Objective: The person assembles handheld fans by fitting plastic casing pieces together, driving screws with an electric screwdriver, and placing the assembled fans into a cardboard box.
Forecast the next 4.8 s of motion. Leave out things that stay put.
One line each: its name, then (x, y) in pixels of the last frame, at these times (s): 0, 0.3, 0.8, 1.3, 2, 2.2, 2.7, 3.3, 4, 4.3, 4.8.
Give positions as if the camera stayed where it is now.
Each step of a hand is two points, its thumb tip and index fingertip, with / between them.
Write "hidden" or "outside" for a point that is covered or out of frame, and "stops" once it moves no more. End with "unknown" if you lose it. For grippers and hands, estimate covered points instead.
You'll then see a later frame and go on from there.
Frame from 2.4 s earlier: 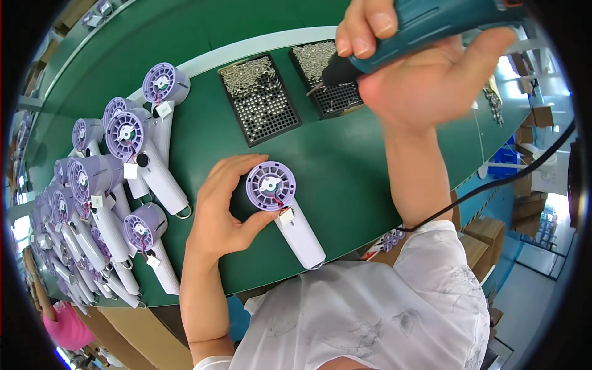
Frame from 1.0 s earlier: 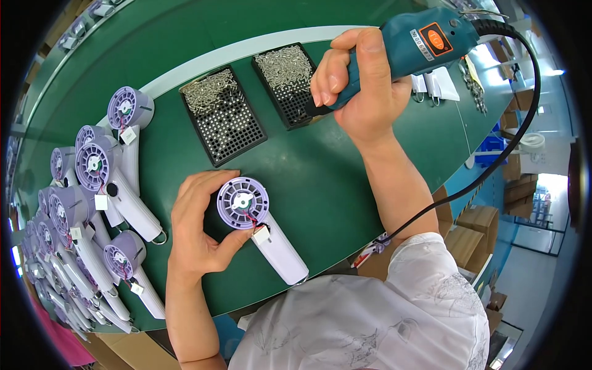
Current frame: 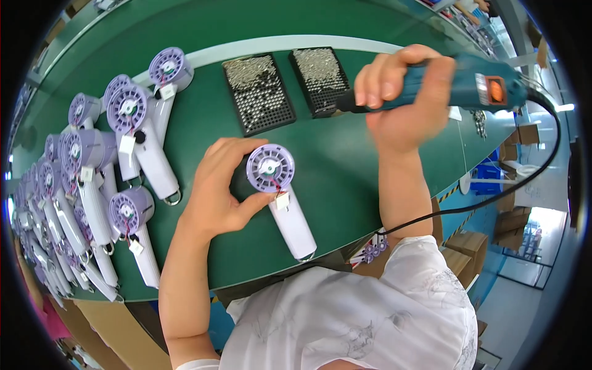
teal electric screwdriver: (439, 85) (421, 145) (358, 145) (292, 111) (334, 52) (307, 56) (300, 60) (294, 65) (418, 134) (412, 134) (340, 115)
right hand: (438, 60)/(404, 53) (482, 150)/(376, 89) (373, 132)/(311, 95) (262, 114)/(259, 112) (321, 39)/(293, 46) (275, 54)/(263, 64) unknown

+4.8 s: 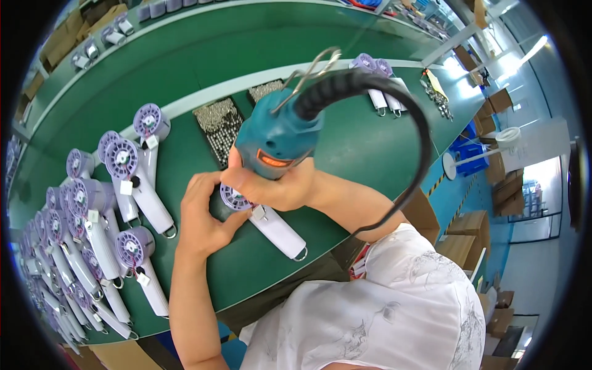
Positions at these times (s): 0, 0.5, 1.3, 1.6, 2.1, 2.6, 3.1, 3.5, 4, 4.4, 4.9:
teal electric screwdriver: (276, 137) (284, 148) (336, 194) (330, 184) (337, 187) stops
purple and white handheld fan: (262, 217) (266, 223) (267, 222) (258, 210) (259, 218) (272, 226) (266, 225) (256, 206) (209, 223) (206, 229) (210, 276)
left hand: (248, 211)/(232, 178) (250, 214)/(235, 181) (255, 204)/(236, 173) (246, 191)/(228, 162) (237, 188)/(213, 172) (253, 216)/(206, 178) (258, 218)/(203, 177) (243, 200)/(215, 174) (204, 206)/(230, 183) (220, 231)/(221, 173) (212, 287)/(215, 189)
right hand: (230, 178)/(236, 168) (242, 180)/(249, 172) (334, 195)/(330, 174) (341, 181)/(328, 159) (293, 228)/(297, 203) (304, 225)/(309, 197) (292, 224)/(290, 198) (286, 220)/(282, 194) (257, 250)/(255, 210) (260, 248)/(262, 221) (263, 260)/(270, 266)

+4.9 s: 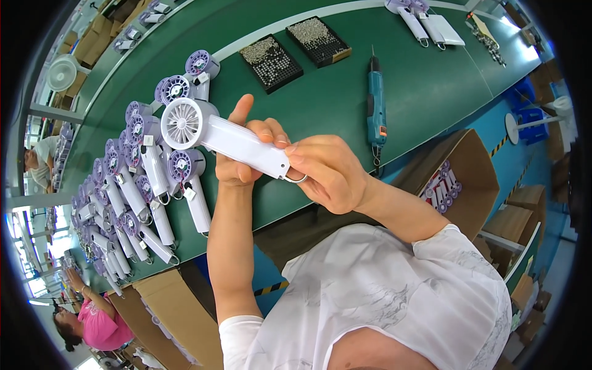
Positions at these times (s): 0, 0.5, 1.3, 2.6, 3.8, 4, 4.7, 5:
teal electric screwdriver: (376, 102) (376, 102) (376, 102) (376, 102) (376, 102) (376, 102) (376, 102) (382, 114)
purple and white handheld fan: (224, 137) (281, 81) (390, 18) stops
purple and white handheld fan: (178, 92) (178, 92) (178, 92) (251, 110) (244, 167) (240, 182) (231, 112) (235, 92)
left hand: (241, 182)/(248, 91) (276, 137)/(275, 86) (320, 129)/(315, 118) (263, 128)/(268, 99) (286, 200)/(286, 154) (282, 219)/(285, 167) (253, 122)/(256, 121) (252, 100)/(258, 108)
right hand: (296, 162)/(296, 157) (329, 117)/(333, 96) (394, 36)/(411, 44) (311, 140)/(294, 152) (314, 186)/(322, 159) (317, 192)/(322, 164) (374, 100)/(357, 86) (377, 99)/(362, 93)

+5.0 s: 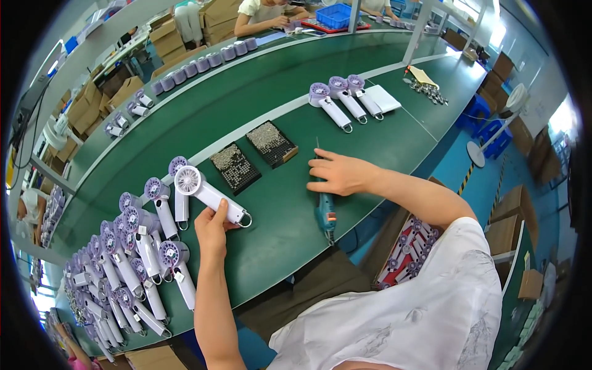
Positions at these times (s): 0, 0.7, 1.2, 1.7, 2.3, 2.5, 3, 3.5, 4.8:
teal electric screwdriver: (325, 199) (222, 119) (223, 129) (211, 141) (208, 143) (208, 143) (207, 143) (202, 148) (167, 203)
purple and white handheld fan: (209, 194) (220, 202) (219, 202) (219, 202) (220, 201) (220, 201) (221, 200) stops
left hand: (223, 200)/(230, 206) (235, 208)/(238, 213) (234, 206)/(238, 212) stops
right hand: (325, 185)/(311, 183) (245, 80)/(228, 92) (262, 82)/(219, 103) (218, 124)/(220, 134) (218, 127)/(218, 136) (218, 127)/(219, 135) (218, 130)/(219, 137) (224, 132)/(220, 137) (218, 203)/(217, 196)

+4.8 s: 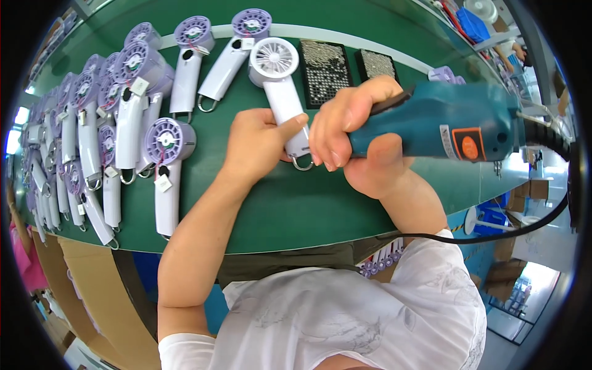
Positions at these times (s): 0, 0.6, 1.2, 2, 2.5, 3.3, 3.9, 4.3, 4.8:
teal electric screwdriver: (426, 122) (396, 133) (378, 103) (361, 116) (348, 110) (357, 117) (345, 120) (345, 120) (351, 117)
purple and white handheld fan: (282, 94) (292, 95) (286, 159) (313, 176) (300, 175) (332, 186) stops
left hand: (307, 118)/(299, 132) (312, 121)/(299, 134) (271, 193)/(262, 193) (302, 158)/(306, 97) (290, 153)/(299, 102) (323, 170)/(324, 123) (330, 171)/(326, 126) (331, 173)/(325, 126) (331, 168)/(329, 137)
right hand: (390, 156)/(347, 116) (343, 159)/(337, 123) (347, 122)/(338, 119) (340, 127)/(339, 143) (328, 126)/(328, 136) (340, 155)/(346, 121) (332, 152)/(345, 124) (330, 154)/(344, 123) (336, 148)/(352, 121)

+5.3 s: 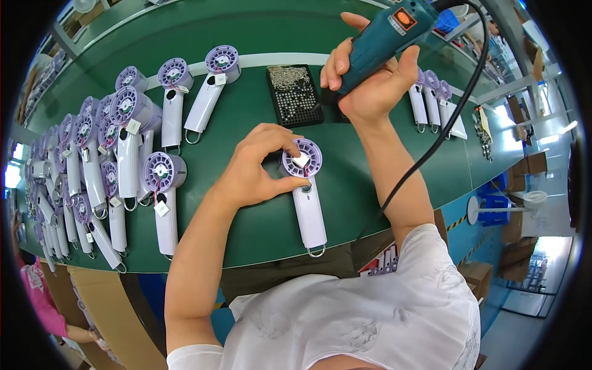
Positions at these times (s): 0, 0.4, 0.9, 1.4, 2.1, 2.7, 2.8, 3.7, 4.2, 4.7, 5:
teal electric screwdriver: (377, 46) (368, 56) (356, 60) (341, 59) (410, 110) (396, 112) (406, 111) (427, 113) stops
left hand: (301, 181)/(296, 154) (300, 182)/(296, 155) (301, 185)/(296, 157) (299, 182)/(296, 155) (299, 180)/(296, 153) (300, 181)/(296, 152) (299, 182)/(296, 152) (297, 159)/(295, 150) (295, 157)/(296, 151) (295, 157)/(303, 151) (301, 183)/(306, 122)
right hand: (429, 53)/(338, 18) (332, 46)/(320, 49) (321, 52)/(313, 55) (302, 58)/(296, 61) (400, 96)/(349, 86) (375, 116)/(327, 99) (405, 105)/(347, 93) (448, 103)/(398, 85) (427, 94)/(390, 80) (437, 98)/(384, 86) (438, 100)/(384, 86)

